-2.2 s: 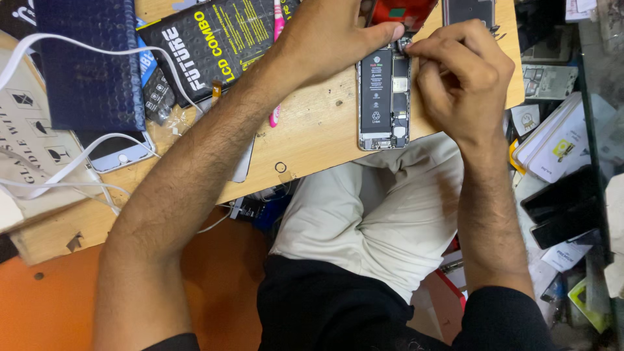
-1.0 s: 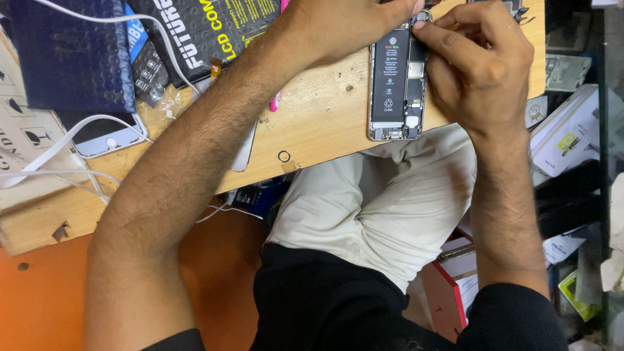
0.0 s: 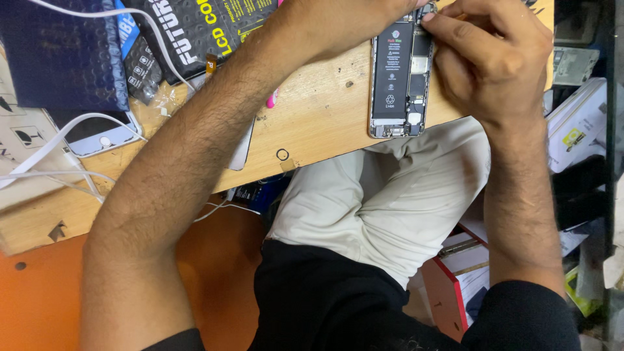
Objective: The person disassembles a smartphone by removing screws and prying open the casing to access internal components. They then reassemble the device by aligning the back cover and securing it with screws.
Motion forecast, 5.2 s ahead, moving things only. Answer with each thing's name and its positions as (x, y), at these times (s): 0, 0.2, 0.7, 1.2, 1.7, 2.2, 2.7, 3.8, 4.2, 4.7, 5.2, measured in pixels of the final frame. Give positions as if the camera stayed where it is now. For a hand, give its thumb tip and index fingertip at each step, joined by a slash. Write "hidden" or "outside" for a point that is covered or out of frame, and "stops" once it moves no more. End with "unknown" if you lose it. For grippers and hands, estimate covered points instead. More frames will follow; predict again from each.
left hand: outside/(396, 11) outside/(395, 9) outside/(393, 16) outside/(388, 18) outside/(387, 16) outside/(380, 20) (402, 6)/(378, 21) outside/(383, 15) (419, 2)/outside (416, 9)/outside (414, 11)/outside
right hand: (458, 34)/(436, 22) (452, 34)/(432, 24) (452, 38)/(430, 28) (454, 43)/(431, 34) (481, 40)/(452, 19) (475, 44)/(443, 27) (472, 35)/(444, 26) (475, 42)/(440, 28) (474, 43)/(447, 33) (464, 41)/(445, 35) (463, 43)/(447, 36)

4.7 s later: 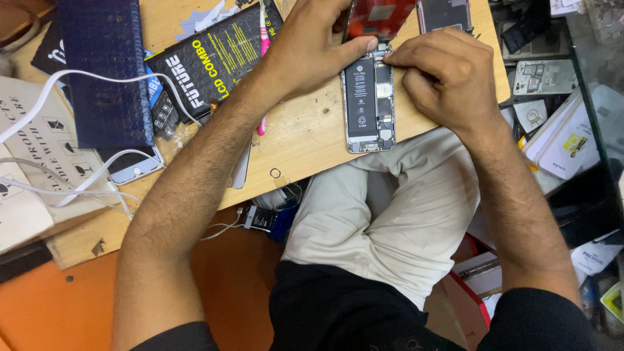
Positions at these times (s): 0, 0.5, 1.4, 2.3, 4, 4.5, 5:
left hand: (371, 45)/(369, 5) (369, 47)/(368, 11) (363, 38)/(349, 49) (360, 40)/(341, 57) (365, 46)/(362, 8) (368, 26)/(354, 23) (364, 36)/(356, 34)
right hand: (414, 64)/(396, 62) (412, 66)/(396, 62) (418, 60)/(391, 56) (413, 61)/(388, 55) outside (410, 17)/(424, 13) (393, 86)/(396, 58)

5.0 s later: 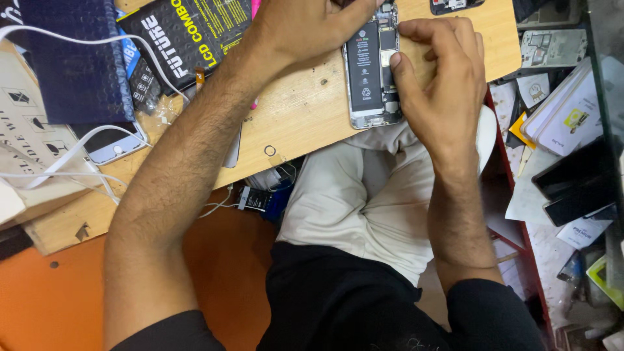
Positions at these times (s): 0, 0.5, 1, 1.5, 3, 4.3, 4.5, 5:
iPhone with loose black screen: (372, 66) (395, 61) (407, 56) (405, 56) (402, 54) (390, 55) stops
left hand: (371, 4)/(362, 2) (375, 15)/(360, 6) (363, 45)/(377, 15) (363, 56)/(386, 3) (357, 40)/(358, 10) (350, 37)/(348, 11) stops
right hand: (402, 60)/(408, 28) (423, 47)/(413, 16) (413, 62)/(424, 41) (414, 45)/(422, 18) (416, 38)/(418, 15) (416, 34)/(410, 12) stops

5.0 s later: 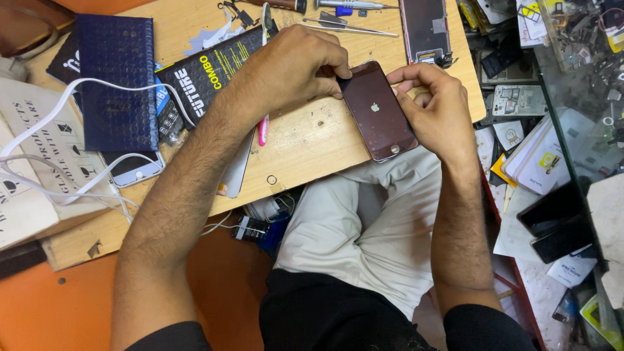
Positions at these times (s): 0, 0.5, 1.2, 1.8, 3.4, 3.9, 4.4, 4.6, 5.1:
iPhone with loose black screen: (377, 111) (377, 110) (374, 109) (372, 108) (340, 59) (337, 47) (327, 43) stops
detached phone screen assembly with metal backplate: (425, 22) (425, 22) (425, 22) (425, 22) (425, 22) (425, 22) (396, 95) (401, 95) (378, 99)
silver precision screwdriver: (353, 4) (353, 4) (353, 4) (353, 4) hidden hidden (480, 95) (512, 86) (475, 37)
left hand: (341, 97)/(341, 76) (341, 97)/(340, 76) (338, 95)/(338, 76) (338, 85)/(337, 76) outside (370, 98)/(370, 69) (401, 153)/(390, 93) (406, 168)/(409, 112) (364, 142)/(391, 111)
right hand: (398, 94)/(393, 77) (396, 90)/(393, 76) (365, 154)/(379, 116) (365, 151)/(370, 116) unknown

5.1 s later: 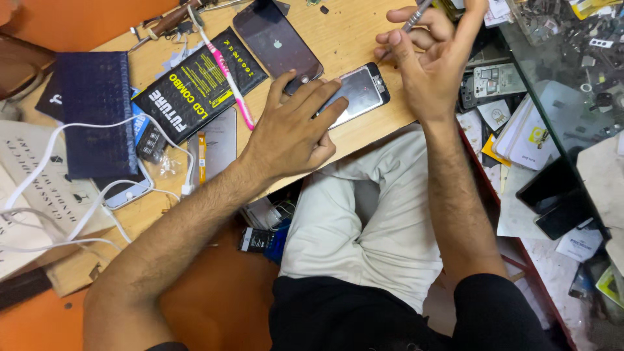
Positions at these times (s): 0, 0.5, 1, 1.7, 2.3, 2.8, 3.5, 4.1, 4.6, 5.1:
detached phone screen assembly with metal backplate: (349, 96) (352, 100) (353, 99) (336, 87) (341, 98) (344, 95) (347, 97) (356, 104) (356, 101) (360, 100)
silver precision screwdriver: (413, 21) (405, 32) (398, 37) (386, 45) (385, 46) (388, 55) (393, 57) (430, 43) hidden hidden
left hand: (325, 134)/(343, 101) (324, 132)/(341, 98) (323, 130)/(341, 96) (374, 122)/(345, 97) (351, 155)/(342, 99) (373, 157)/(346, 100) (392, 139)/(360, 99) (362, 128)/(358, 104) stops
right hand: (400, 32)/outside (385, 42)/(431, 5) (381, 49)/(421, 13) (381, 48)/(402, 16) (381, 48)/(397, 26) (390, 56)/(405, 32) (400, 53)/(412, 32) (412, 53)/(464, 20) (384, 15)/(395, 15) (398, 20)/(408, 10)

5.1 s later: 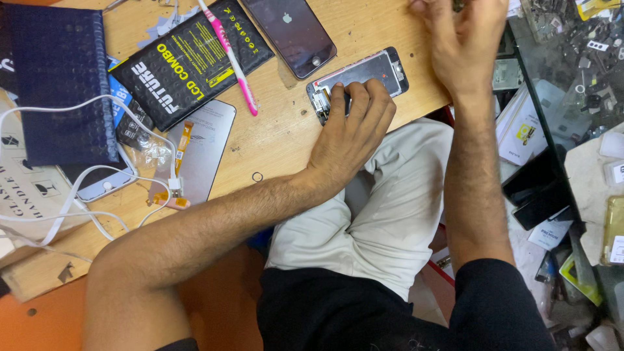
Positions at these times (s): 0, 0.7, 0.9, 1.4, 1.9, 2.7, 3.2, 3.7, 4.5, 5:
detached phone screen assembly with metal backplate: (358, 84) (360, 83) (360, 82) (359, 83) (359, 82) (360, 80) (356, 82) (357, 79) (370, 86) (372, 93)
silver precision screwdriver: hidden (446, 46) (444, 47) (431, 58) (429, 53) (473, 31) hidden hidden (431, 30) outside
small metal bracket: hidden hidden hidden hidden hidden (397, 65) (397, 65) (397, 65) (410, 67) outside
left hand: (370, 120)/(374, 90) (371, 118)/(375, 87) (371, 118)/(375, 87) (370, 117)/(374, 86) (371, 116)/(376, 86) (372, 120)/(385, 85) (372, 130)/(397, 100) (375, 132)/(400, 98) (387, 139)/(417, 107) (393, 142)/(416, 108)
right hand: (425, 1)/outside (428, 57)/(500, 22) (425, 59)/(494, 23) (443, 44)/(478, 22) (438, 42)/(458, 19) (453, 41)/(522, 6) outside outside (424, 80)/(424, 60) outside

